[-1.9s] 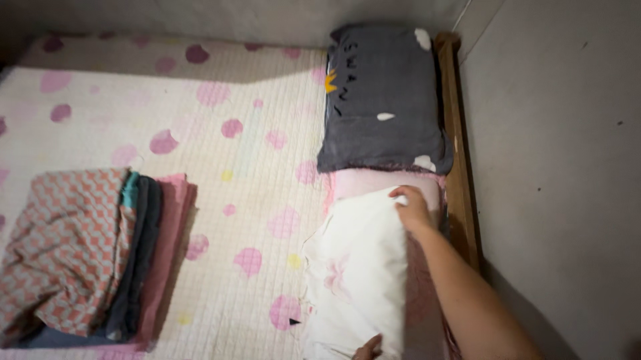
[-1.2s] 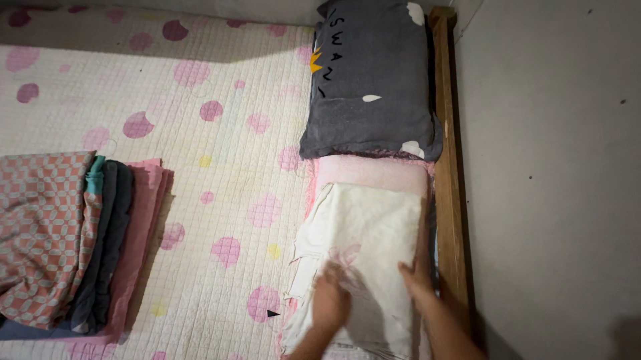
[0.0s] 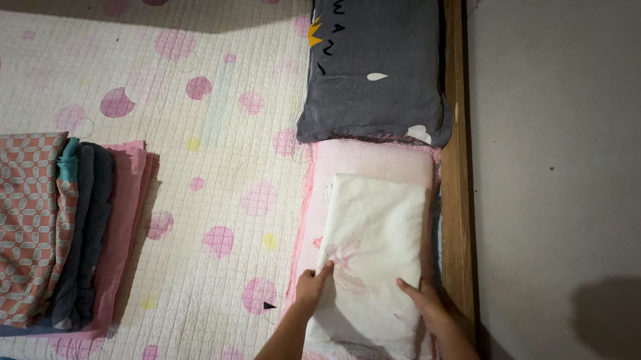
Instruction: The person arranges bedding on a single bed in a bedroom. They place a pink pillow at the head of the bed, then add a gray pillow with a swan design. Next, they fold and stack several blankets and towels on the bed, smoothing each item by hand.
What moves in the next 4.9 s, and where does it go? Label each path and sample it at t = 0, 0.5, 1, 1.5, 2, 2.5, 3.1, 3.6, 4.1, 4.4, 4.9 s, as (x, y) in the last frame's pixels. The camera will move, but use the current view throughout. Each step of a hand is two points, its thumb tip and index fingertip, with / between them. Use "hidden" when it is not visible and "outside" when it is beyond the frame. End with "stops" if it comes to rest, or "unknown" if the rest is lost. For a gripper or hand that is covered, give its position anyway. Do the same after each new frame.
white folded cloth with pink flower: (371, 262) (371, 268) (374, 261) (378, 266) (385, 270) (376, 258) (357, 221) stops
left hand: (332, 262)/(319, 274) (339, 270)/(312, 251) (352, 189)/(336, 195) (368, 252)/(362, 218) (384, 285)/(373, 250) (401, 347)/(400, 307) (390, 350)/(397, 328) (287, 343)/(300, 332) (221, 329)/(238, 317) (178, 286)/(192, 269) (91, 271)/(77, 241)
right hand: (396, 279)/(406, 280) (400, 269)/(426, 260) (411, 226)/(415, 231) (396, 224)/(413, 204) (358, 223)/(366, 197) (352, 236)/(357, 208) (339, 258)/(343, 231) (280, 298)/(274, 286) (271, 314)/(277, 311) (213, 325)/(220, 325) (102, 245)/(103, 223)

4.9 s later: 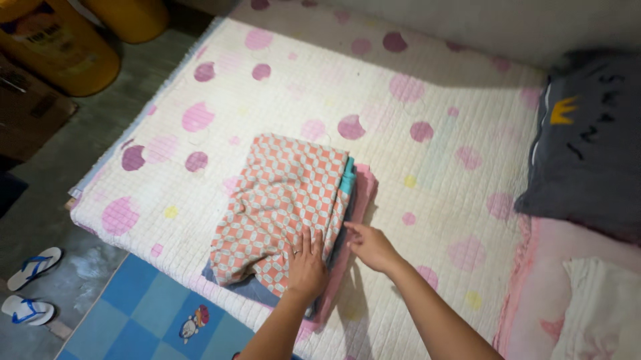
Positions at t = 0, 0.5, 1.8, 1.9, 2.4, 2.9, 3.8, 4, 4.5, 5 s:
orange and gray patterned cloth: (282, 210) (283, 204) (283, 202) (282, 205) (288, 215) (276, 199) (262, 159) (261, 155) (266, 165) (249, 155)
left hand: (322, 265)/(317, 232) (310, 255)/(303, 225) (266, 200)/(246, 184) (254, 208)/(235, 197) (252, 246)/(248, 249) (234, 205)/(250, 215) (254, 162)/(272, 165) (253, 161)/(272, 169) (253, 167)/(260, 169) (228, 154)/(238, 144)
right hand: (348, 246)/(346, 224) (328, 227)/(332, 201) (325, 232)/(343, 222) (323, 242)/(339, 236) (307, 264)/(326, 261) (324, 229)/(323, 234) (257, 212)/(302, 183) (279, 194)/(300, 185) (303, 210)/(301, 208) (299, 216)/(293, 198)

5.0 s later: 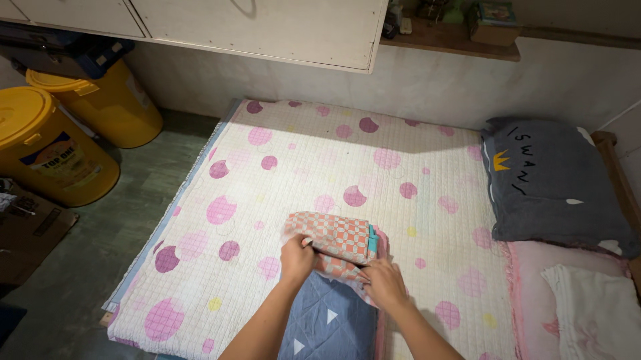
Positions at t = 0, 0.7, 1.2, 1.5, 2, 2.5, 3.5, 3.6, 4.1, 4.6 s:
orange and gray patterned cloth: (330, 245) (344, 208) (348, 238) (374, 254) (356, 277) (336, 287) (355, 273) (354, 273) (351, 258) (347, 266)
left hand: (306, 246)/(308, 236) (280, 178)/(293, 169) (309, 222)/(279, 183) (364, 246)/(350, 187) (379, 235)/(367, 229) (347, 252)/(338, 242) (300, 245)/(308, 229) (295, 240)/(284, 217) (351, 279)/(355, 274) (358, 239)/(383, 241)
right hand: (369, 285)/(360, 271) (406, 169)/(405, 161) (389, 201)/(379, 192) (389, 217)/(376, 211) (415, 227)/(409, 183) (368, 247)/(367, 239) (379, 257)/(377, 248) (373, 254)/(369, 242) (365, 254)/(367, 246) (365, 254)/(365, 247)

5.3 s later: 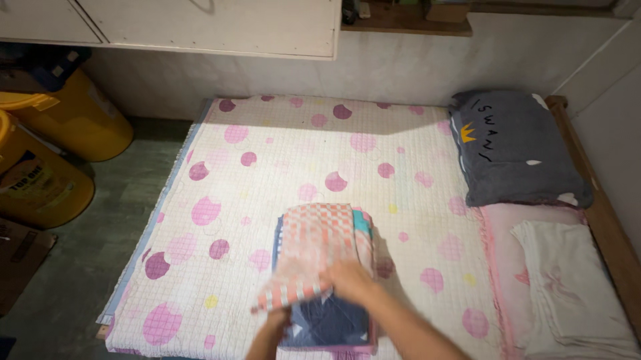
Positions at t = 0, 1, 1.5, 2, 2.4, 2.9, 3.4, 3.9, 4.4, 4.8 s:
orange and gray patterned cloth: (316, 250) (322, 250) (316, 251) (342, 265) (414, 277) (516, 311) outside outside outside outside
left hand: (291, 285)/(293, 284) (309, 273)/(317, 268) (291, 268)/(301, 263) (290, 260)/(309, 266) (361, 244)/(376, 248) (456, 270)/(468, 280) (534, 316)/(552, 327) (577, 286)/(593, 303) (630, 228)/(634, 235) (614, 274)/(596, 254)
right hand: (335, 284)/(328, 284) (369, 265)/(358, 267) (344, 253)/(341, 255) (390, 239)/(385, 239) (473, 257)/(458, 259) (603, 301)/(585, 291) outside outside outside outside

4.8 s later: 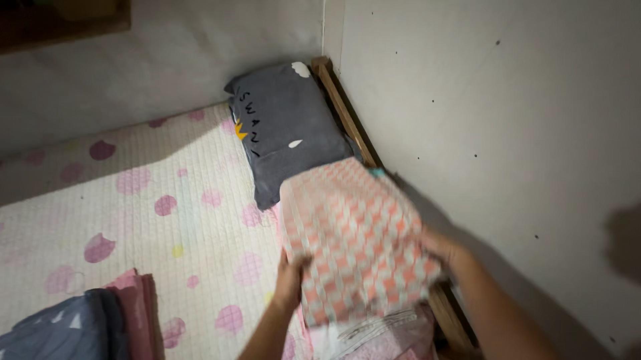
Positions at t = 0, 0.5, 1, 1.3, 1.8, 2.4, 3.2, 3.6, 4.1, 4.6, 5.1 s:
orange and gray patterned cloth: (356, 242) (354, 267) (353, 263) (355, 259) (349, 249) (360, 253) (378, 232) stops
blue blanket with white triangles: (68, 330) (68, 330) (68, 330) (68, 330) (68, 330) (68, 330) (68, 330) (68, 330) (68, 330) (68, 330) outside
left hand: (307, 259)/(301, 238) (334, 302)/(333, 295) (318, 253)/(317, 259) (313, 214)/(310, 224) (324, 225)/(305, 211) (380, 276)/(372, 250) (319, 319)/(309, 293) (256, 352)/(237, 323) outside/(132, 346) (128, 348)/(108, 330) (109, 353)/(95, 336)
right hand: (404, 241)/(396, 238) (402, 290)/(404, 282) (383, 239)/(393, 216) (371, 211)/(387, 193) (357, 204)/(359, 192) (327, 208)/(329, 188) (324, 280)/(325, 258) (279, 314)/(282, 289) (178, 351)/(186, 324) (142, 339)/(170, 303) (126, 355)/(147, 338)

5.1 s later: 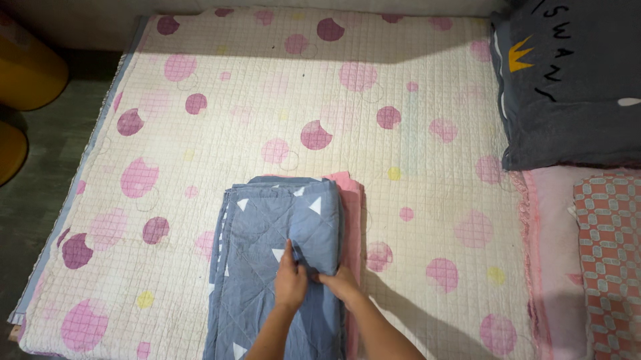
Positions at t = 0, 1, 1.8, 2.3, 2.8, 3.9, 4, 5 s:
blue blanket with white triangles: (275, 270) (323, 264) (505, 311) outside outside (622, 303) (628, 304) outside
left hand: (300, 266)/(286, 241) (284, 253)/(283, 243) (405, 273)/(428, 278) (544, 303)/(550, 319) outside/(623, 284) (584, 357)/(506, 331) (597, 349)/(533, 340) outside
right hand: (314, 277)/(324, 266) (320, 286)/(327, 248) outside/(602, 297) outside outside outside outside outside

